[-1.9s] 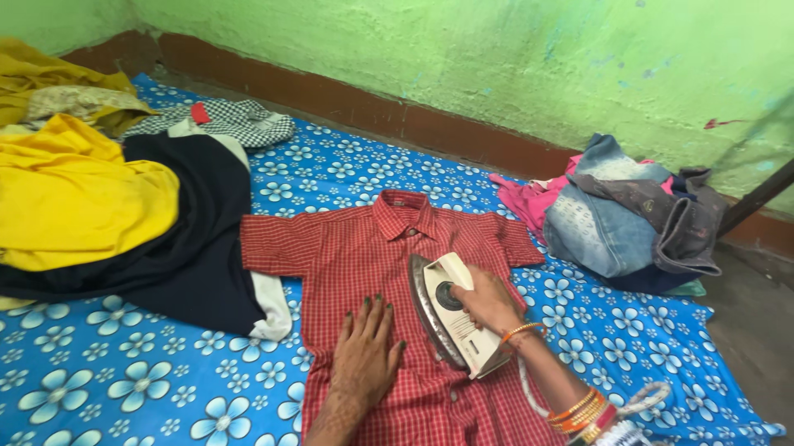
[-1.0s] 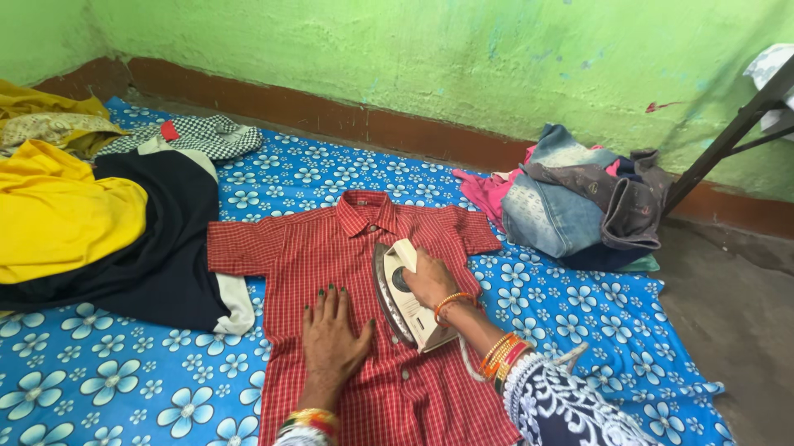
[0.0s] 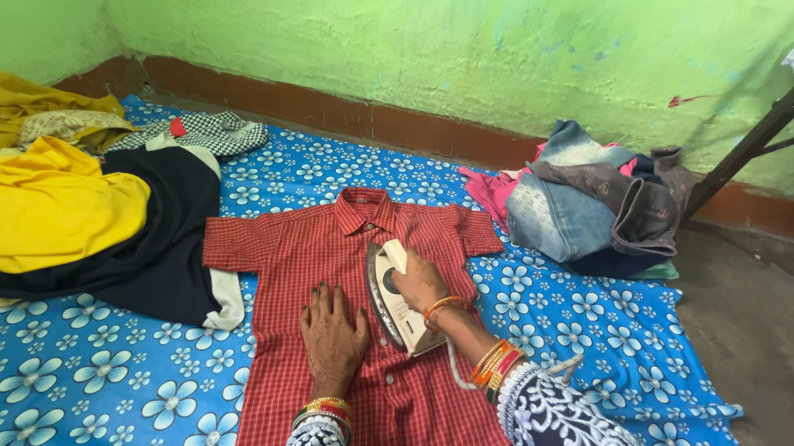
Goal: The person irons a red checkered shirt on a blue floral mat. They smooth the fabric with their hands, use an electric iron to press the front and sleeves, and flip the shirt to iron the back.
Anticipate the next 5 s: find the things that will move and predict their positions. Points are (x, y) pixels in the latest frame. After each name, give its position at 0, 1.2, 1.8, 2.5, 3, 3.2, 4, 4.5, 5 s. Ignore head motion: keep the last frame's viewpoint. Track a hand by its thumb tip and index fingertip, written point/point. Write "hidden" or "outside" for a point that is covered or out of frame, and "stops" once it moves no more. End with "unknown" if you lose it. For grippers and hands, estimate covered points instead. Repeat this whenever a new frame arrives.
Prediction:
cream electric iron: (402, 297) (401, 304) (407, 311) (430, 307) (442, 316) (444, 309) (474, 307) (468, 300) (466, 303)
right hand: (395, 271)/(408, 261) (397, 281)/(408, 273) (403, 286)/(413, 272) (429, 283)/(438, 278) (439, 289)/(452, 282) (441, 282)/(453, 276) (471, 280)/(484, 279) (466, 274)/(479, 272) (463, 278)/(476, 273)

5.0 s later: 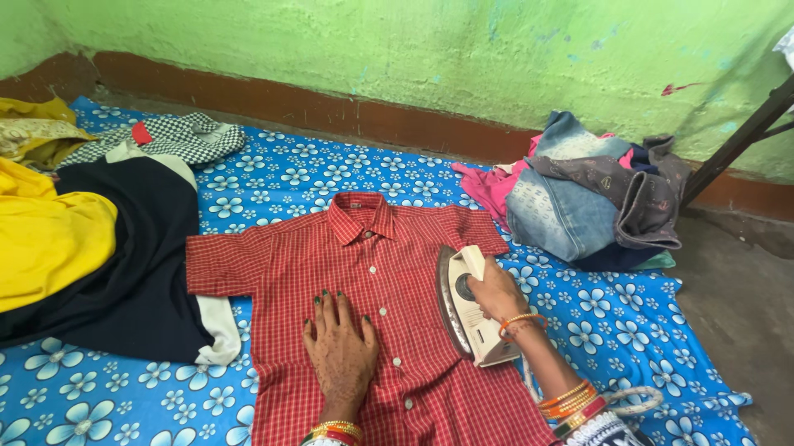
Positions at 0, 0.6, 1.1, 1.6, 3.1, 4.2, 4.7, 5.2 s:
cream electric iron: (475, 305) (468, 307) (464, 305) (452, 311) (430, 320) (413, 287) (373, 250) (366, 247)
left hand: (364, 319)/(337, 296) (363, 317)/(336, 294) (363, 317)/(337, 294) (363, 318)/(337, 295) (363, 315)/(340, 294) (345, 286)/(315, 265) stops
right hand: (471, 278)/(483, 272) (463, 280)/(477, 277) (459, 280)/(473, 273) (448, 284)/(461, 279) (426, 295)/(439, 284) (415, 271)/(423, 260) (365, 230)/(378, 221) (360, 229)/(368, 216)

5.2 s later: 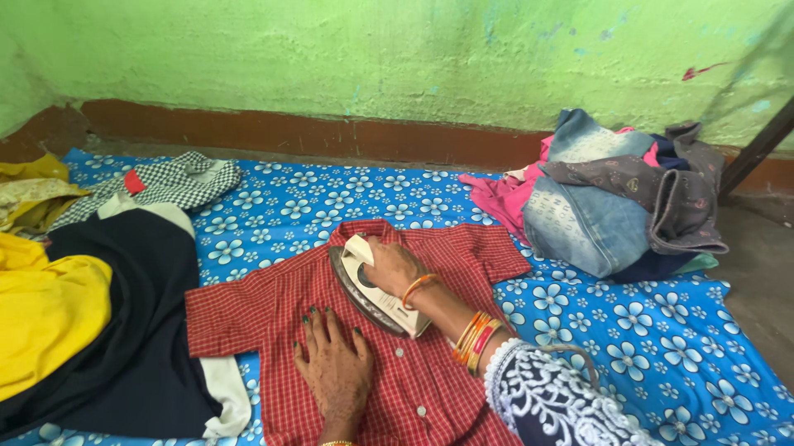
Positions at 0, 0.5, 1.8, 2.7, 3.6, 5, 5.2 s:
cream electric iron: (376, 286) (420, 274) (459, 268) (508, 285) (512, 280) (447, 283) (445, 278)
right hand: (367, 268)/(375, 252) (411, 246)/(426, 234) (450, 240)/(468, 232) (501, 250)/(514, 246) (502, 252)/(510, 258) (436, 256)/(449, 254) (438, 252)/(448, 239)

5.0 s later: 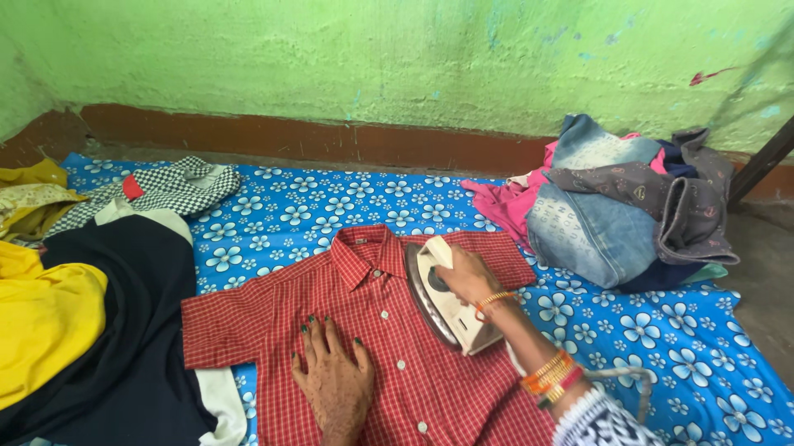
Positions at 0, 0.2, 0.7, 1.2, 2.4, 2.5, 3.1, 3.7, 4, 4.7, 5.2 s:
cream electric iron: (448, 295) (446, 289) (401, 321) (351, 316) (307, 333) (298, 340) (271, 353) (260, 347) (260, 342) (263, 334) (271, 349)
left hand: (355, 344)/(324, 324) (355, 345)/(324, 325) (343, 345)/(320, 323) (262, 373)/(225, 344) (269, 372)/(233, 348) (264, 373)/(231, 350) (213, 385)/(181, 351) (206, 391)/(179, 354) (207, 391)/(180, 355) (210, 392)/(178, 355) (203, 395)/(167, 355)
right hand: (437, 267)/(450, 264) (439, 262)/(449, 249) (391, 298)/(405, 283) (333, 292)/(350, 277) (287, 313)/(296, 298) (282, 321)/(296, 306) (256, 334)/(267, 314) (240, 329)/(249, 306) (242, 327)/(245, 305) (241, 314)/(256, 294) (255, 333)/(260, 316)

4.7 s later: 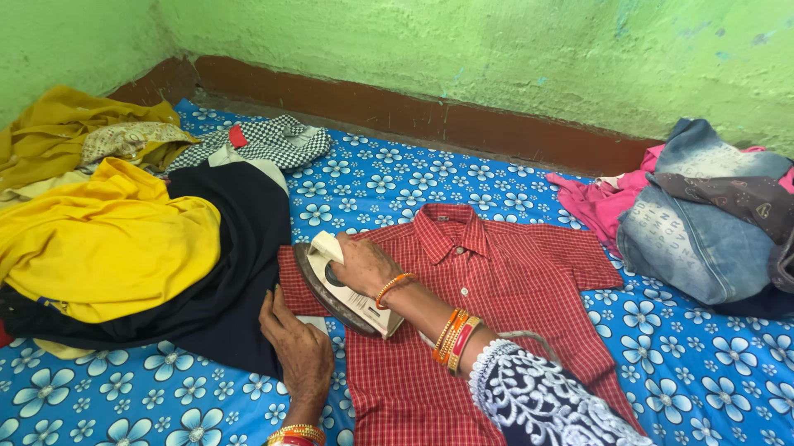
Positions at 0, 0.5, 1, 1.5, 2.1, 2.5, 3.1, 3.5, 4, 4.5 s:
cream electric iron: (347, 285) (355, 300) (359, 302) (359, 300) (363, 286) (361, 287) (366, 300) (365, 297) (376, 281) (376, 281)
left hand: (302, 328)/(279, 290) (298, 329)/(272, 288) (298, 332)/(272, 290) (297, 329)/(274, 289) (306, 316)/(294, 293) (305, 315)/(295, 293) (301, 313)/(287, 289) (302, 312)/(295, 293) (313, 312)/(302, 297) (310, 311)/(302, 297)
right hand: (332, 264)/(344, 248) (344, 283)/(347, 268) (349, 283)/(353, 270) (350, 282)/(354, 272) (350, 265)/(349, 240) (351, 266)/(346, 240) (358, 284)/(362, 272) (358, 282)/(364, 270) (367, 259)/(374, 241) (368, 258)/(377, 241)

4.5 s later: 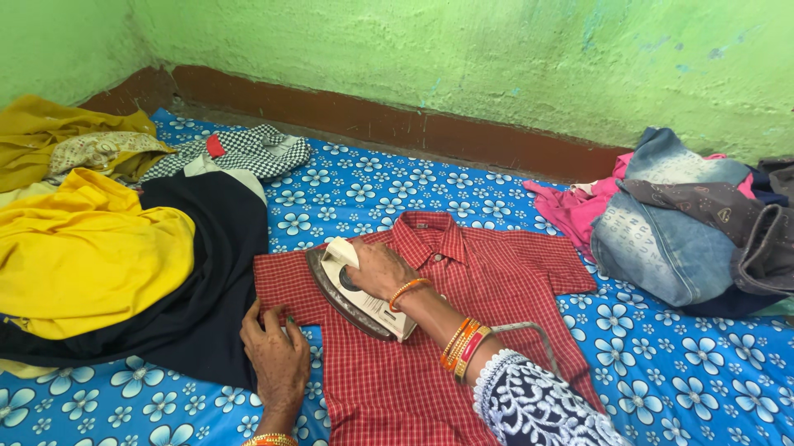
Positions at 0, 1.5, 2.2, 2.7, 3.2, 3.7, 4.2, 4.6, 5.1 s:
cream electric iron: (357, 291) (358, 323) (353, 309) (364, 311) (377, 292) (386, 273) (400, 290) (395, 289) (436, 307)
left hand: (291, 323)/(282, 309) (298, 319)/(285, 307) (300, 323)/(281, 306) (306, 325)/(285, 307) stops
right hand: (349, 268)/(358, 252) (348, 299)/(359, 288) (335, 293)/(336, 289) (347, 289)/(352, 281) (362, 263)/(365, 262) (375, 245)/(380, 243) (390, 265)/(397, 262) (388, 280)/(394, 257) (428, 278)/(427, 278)

